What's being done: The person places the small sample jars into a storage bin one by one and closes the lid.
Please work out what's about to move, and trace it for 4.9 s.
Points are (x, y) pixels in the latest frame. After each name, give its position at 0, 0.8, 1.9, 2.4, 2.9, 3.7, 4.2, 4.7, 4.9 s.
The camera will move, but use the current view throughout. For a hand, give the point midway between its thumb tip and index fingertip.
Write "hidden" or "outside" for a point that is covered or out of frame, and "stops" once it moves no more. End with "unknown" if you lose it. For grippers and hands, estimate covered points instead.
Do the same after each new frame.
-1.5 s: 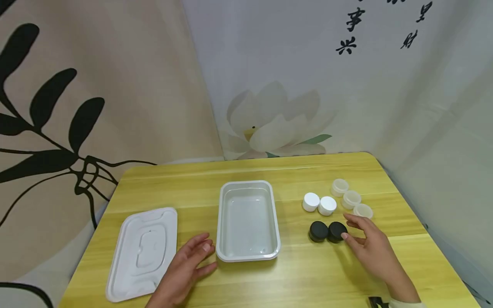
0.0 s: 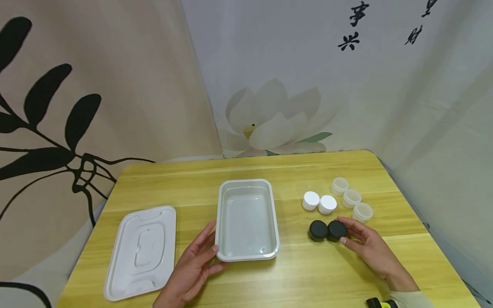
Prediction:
small black jar: (337, 231) (344, 226) (295, 207) (267, 198) (245, 198) (234, 199) stops
right hand: (334, 228) (341, 223) (293, 202) (264, 195) (242, 195) (230, 195) stops

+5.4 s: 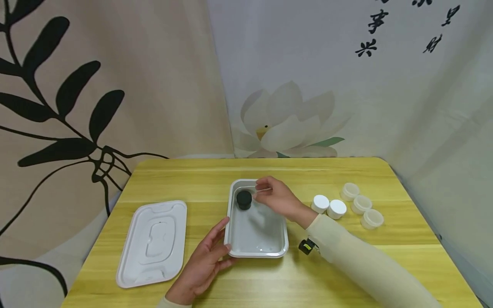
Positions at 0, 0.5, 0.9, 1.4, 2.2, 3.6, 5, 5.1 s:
small black jar: (324, 237) (324, 237) (324, 237) (324, 237) (326, 232) (295, 204) (244, 207) (244, 207)
right hand: (251, 188) (268, 189) (292, 198) (317, 212) (319, 225) (289, 200) (237, 204) (236, 204)

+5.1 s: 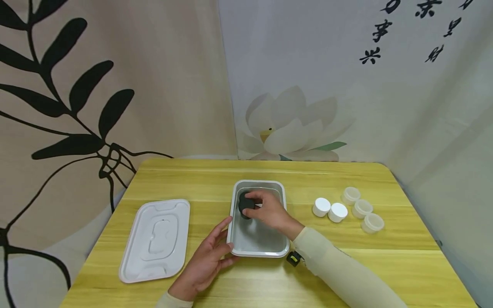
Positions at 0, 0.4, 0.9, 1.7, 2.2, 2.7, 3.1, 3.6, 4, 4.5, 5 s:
small white jar: (338, 212) (338, 212) (338, 212) (338, 212) (338, 212) (338, 212) (338, 212) (338, 212) (338, 212) (340, 212) (340, 198)
right hand: (239, 203) (239, 206) (239, 211) (245, 201) (275, 191) (319, 197) (341, 206) (340, 210) (336, 210) (339, 209) (339, 196)

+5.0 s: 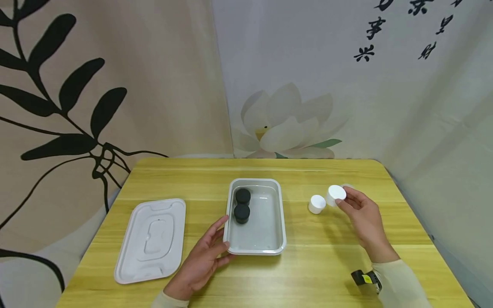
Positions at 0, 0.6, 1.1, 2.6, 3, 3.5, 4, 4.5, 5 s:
small white jar: (336, 195) (292, 192) (264, 202) (239, 230) stops
right hand: (334, 193) (290, 190) (262, 201) (237, 227) (238, 227) (241, 223) (251, 206) (280, 186) (315, 183)

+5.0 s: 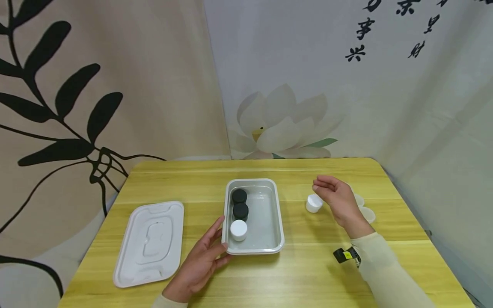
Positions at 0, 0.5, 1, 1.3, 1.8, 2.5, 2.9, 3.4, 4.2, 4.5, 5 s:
small white jar: (313, 204) (313, 204) (313, 203) (312, 203) (299, 196) (255, 216) (244, 232) (238, 237) stops
right hand: (311, 181) (315, 191) (310, 200) (309, 200) (297, 194) (252, 214) (240, 231) (235, 237) (234, 239) (234, 240) (243, 221)

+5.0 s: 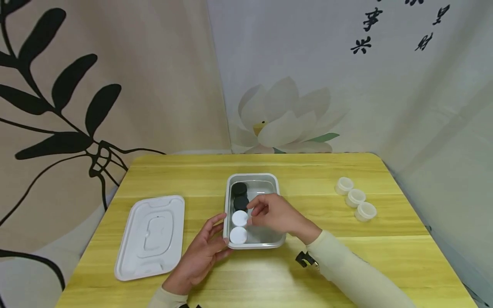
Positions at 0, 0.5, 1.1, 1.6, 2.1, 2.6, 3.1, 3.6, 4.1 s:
small translucent jar: (366, 211) (366, 211) (366, 211) (366, 211) (366, 211) (365, 212) (366, 213) (351, 196) (307, 176)
right hand: (244, 216) (281, 194) (331, 187) (364, 195) (369, 200) (361, 208) (361, 209) (346, 192) (304, 173)

